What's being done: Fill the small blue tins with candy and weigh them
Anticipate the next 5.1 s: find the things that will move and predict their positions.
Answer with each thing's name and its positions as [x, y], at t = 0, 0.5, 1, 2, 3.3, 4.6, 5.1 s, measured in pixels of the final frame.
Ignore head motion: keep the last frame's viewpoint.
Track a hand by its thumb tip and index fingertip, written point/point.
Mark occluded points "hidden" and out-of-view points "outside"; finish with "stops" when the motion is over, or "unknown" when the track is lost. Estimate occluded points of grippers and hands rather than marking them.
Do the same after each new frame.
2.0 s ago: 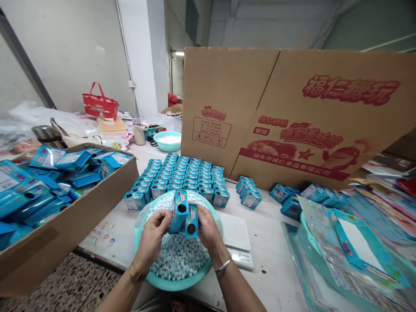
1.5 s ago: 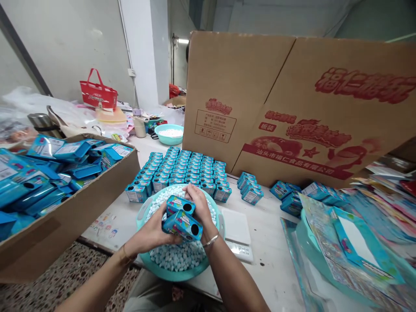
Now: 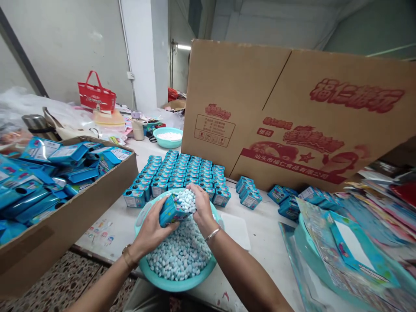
small blue candy tin: [172, 215] [173, 213] [174, 210] [177, 205] [177, 208] [177, 217] [165, 219]
small blue candy tin: [169, 205] [171, 203] [173, 199] [176, 195] [174, 198] [179, 204] [171, 206]
right hand: [192, 183]/[189, 187] [191, 181]/[188, 185] [189, 179]/[185, 184] [187, 177]/[178, 182] [187, 180]/[182, 188] [198, 187]/[187, 188] [213, 197]/[207, 194]

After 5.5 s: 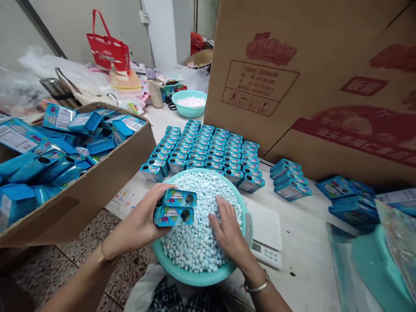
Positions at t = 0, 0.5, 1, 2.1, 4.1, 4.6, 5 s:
small blue candy tin: [174, 217] [190, 209] [194, 200] [192, 210] [284, 215] [283, 213] [275, 215]
small blue candy tin: [179, 198] [190, 191] [194, 179] [190, 185] hidden hidden hidden
left hand: [173, 222]/[180, 192] [185, 215]/[195, 193] [197, 210]/[191, 182] [201, 226]/[194, 186] unknown
right hand: [213, 213]/[215, 196] [206, 184]/[201, 185] [216, 161]/[200, 172] [221, 178]/[205, 179] [291, 223]/[293, 206] [321, 223]/[316, 213] [273, 221]/[273, 203]

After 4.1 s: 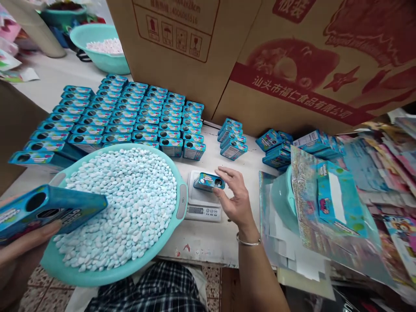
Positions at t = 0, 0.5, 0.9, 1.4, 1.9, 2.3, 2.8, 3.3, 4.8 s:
small blue candy tin: [209, 182] [208, 181] [203, 184] [174, 184] [74, 217] [85, 219] [138, 213] [216, 190] [214, 182]
handful of blue and white candies: hidden hidden hidden hidden hidden [133, 202] [173, 190] [238, 192] hidden
right hand: [215, 188]/[216, 171] [239, 182]/[236, 173] [201, 191]/[199, 172] [185, 179]/[189, 157] [133, 180]/[125, 182] [128, 178]/[123, 178] [183, 168]/[180, 172] [249, 179]/[249, 183] [276, 172]/[264, 179]

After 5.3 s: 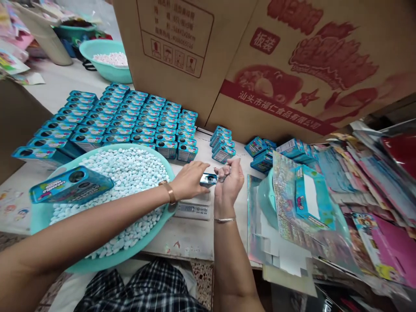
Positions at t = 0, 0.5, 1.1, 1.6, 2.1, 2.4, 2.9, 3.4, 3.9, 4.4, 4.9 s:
small blue candy tin: [208, 179] [208, 179] [206, 179] [206, 179] [207, 180] [207, 179] [224, 167] [222, 160] stops
small blue candy tin: [72, 186] [72, 186] [72, 186] [72, 186] [72, 186] [72, 186] [72, 186] [72, 186] [75, 190] [196, 176] [208, 182]
handful of blue and white candies: [222, 175] hidden hidden hidden hidden hidden hidden hidden [227, 214] [239, 221] [240, 207]
left hand: [209, 187]/[211, 168] [210, 186]/[210, 170] [194, 176]/[195, 160] [202, 177]/[201, 175] [212, 172]/[209, 174] [215, 182]/[215, 171] [223, 162]/[228, 168] unknown
right hand: [242, 157]/[230, 163] [243, 156]/[232, 162] [259, 192]/[257, 197] [243, 182]/[235, 184] [218, 183]/[214, 178] [247, 190]/[238, 186] [254, 203]/[243, 197] [247, 202]/[239, 198] [230, 202]/[232, 205] [245, 208]/[244, 215] [251, 198]/[248, 202]

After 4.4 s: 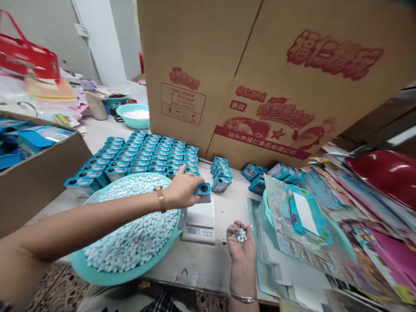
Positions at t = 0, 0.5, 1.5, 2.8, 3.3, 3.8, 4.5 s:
small blue candy tin: [202, 192] [210, 195] [208, 197] [229, 201] [215, 199] [214, 195] [217, 198]
handful of blue and white candies: [241, 235] [241, 224] [230, 205] [226, 212] [249, 225] [262, 259] [229, 195]
left hand: [200, 197]/[203, 188] [201, 188]/[194, 153] [204, 205]/[205, 196] [222, 202]/[228, 199] [211, 208]/[211, 190] [205, 192]/[205, 173] [220, 205]/[222, 195]
right hand: [245, 222]/[245, 229] [250, 215]/[248, 218] [238, 196]/[236, 198] [232, 202]/[232, 201] [253, 214]/[253, 219] [264, 243]/[265, 254] [241, 182]/[234, 190]

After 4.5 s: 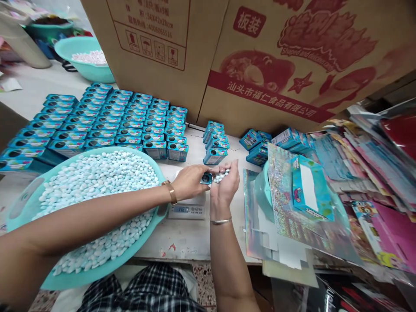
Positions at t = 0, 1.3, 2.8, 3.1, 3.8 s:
handful of blue and white candies: [221, 176] [270, 263] [232, 232] [234, 207] [221, 191]
left hand: [209, 186]/[212, 173] [219, 239]/[224, 231] [226, 214]/[230, 205] [209, 174]/[214, 173] [213, 181]/[213, 180]
right hand: [239, 158]/[228, 169] [274, 248]/[274, 261] [234, 218]/[238, 224] [239, 197]/[240, 202] [226, 183]/[227, 186]

